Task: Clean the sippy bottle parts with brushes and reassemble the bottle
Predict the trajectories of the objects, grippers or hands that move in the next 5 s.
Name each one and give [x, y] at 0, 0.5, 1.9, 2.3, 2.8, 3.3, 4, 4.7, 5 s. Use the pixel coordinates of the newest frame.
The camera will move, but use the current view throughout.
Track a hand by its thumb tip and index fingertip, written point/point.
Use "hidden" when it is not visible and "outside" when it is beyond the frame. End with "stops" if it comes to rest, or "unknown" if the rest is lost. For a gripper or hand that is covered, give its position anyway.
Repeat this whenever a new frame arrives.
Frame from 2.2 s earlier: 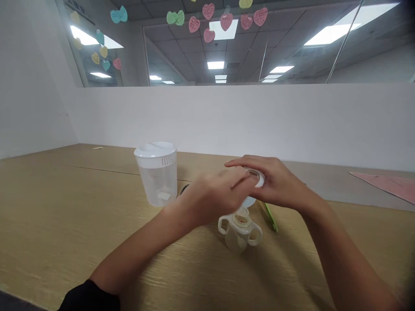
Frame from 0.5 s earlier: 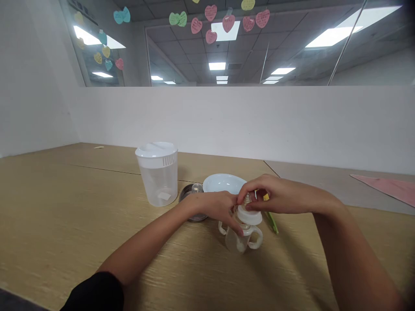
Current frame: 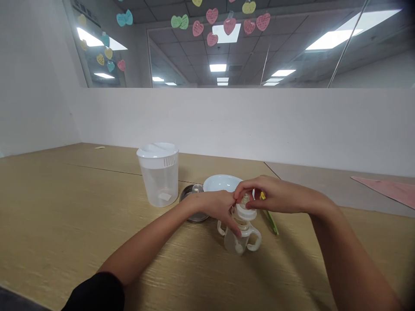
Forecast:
white screw collar with nipple: [245, 210] [241, 215] [241, 220] [243, 221] [242, 221] [243, 221] [243, 221] [247, 220] [247, 220]
left hand: [242, 238]/[239, 219] [241, 237]/[244, 212] [242, 240]/[232, 221] [240, 240]/[230, 223] [240, 241]/[231, 221] [243, 242]/[232, 223] [244, 242]/[231, 222] [253, 243]/[233, 225] [255, 242]/[232, 227]
right hand: [251, 206]/[237, 205] [252, 207]/[241, 210] [248, 210]/[244, 211] [241, 211]/[257, 211] [245, 209]/[247, 209] [244, 213]/[245, 206] [243, 216]/[246, 207] [250, 217]/[259, 218] [250, 217]/[259, 219]

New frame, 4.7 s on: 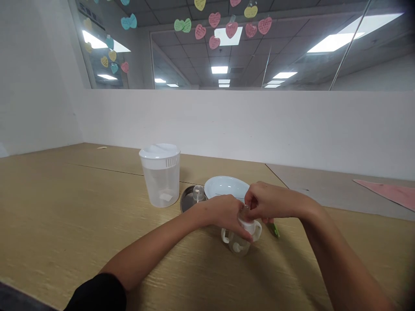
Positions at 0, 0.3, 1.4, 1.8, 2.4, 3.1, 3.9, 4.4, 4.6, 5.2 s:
left hand: [254, 244]/[233, 226] [255, 243]/[233, 228] [246, 245]/[242, 221] [247, 244]/[239, 219] [226, 228]/[239, 200] [200, 192]/[200, 193] [199, 195]/[200, 193] [199, 195]/[201, 194] [199, 195]/[200, 194] [199, 193]/[202, 189]
right hand: [251, 218]/[260, 219] [250, 218]/[259, 220] [250, 214]/[257, 215] [249, 214]/[258, 214] [234, 191]/[239, 197] [280, 173]/[287, 200] [294, 179]/[293, 207] [273, 184]/[277, 179] [276, 198]/[276, 189] [247, 183]/[243, 172]

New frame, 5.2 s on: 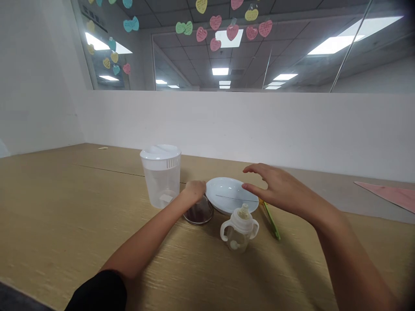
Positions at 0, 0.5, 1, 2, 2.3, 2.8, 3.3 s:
clear dome bottle cap: [199, 199] [227, 177] [246, 178] [250, 200] [247, 206] [245, 206] [244, 209]
left hand: [199, 194]/[203, 190] [223, 182]/[224, 170] [245, 184]/[240, 172] [245, 231]/[248, 202] [243, 227]/[245, 198] [244, 227]/[240, 206] [237, 228]/[240, 210]
right hand: [248, 185]/[244, 173] [242, 190]/[234, 165] [248, 189]/[234, 164] [244, 207]/[243, 199] [245, 216]/[243, 204] [242, 220]/[237, 208] [239, 226]/[238, 213]

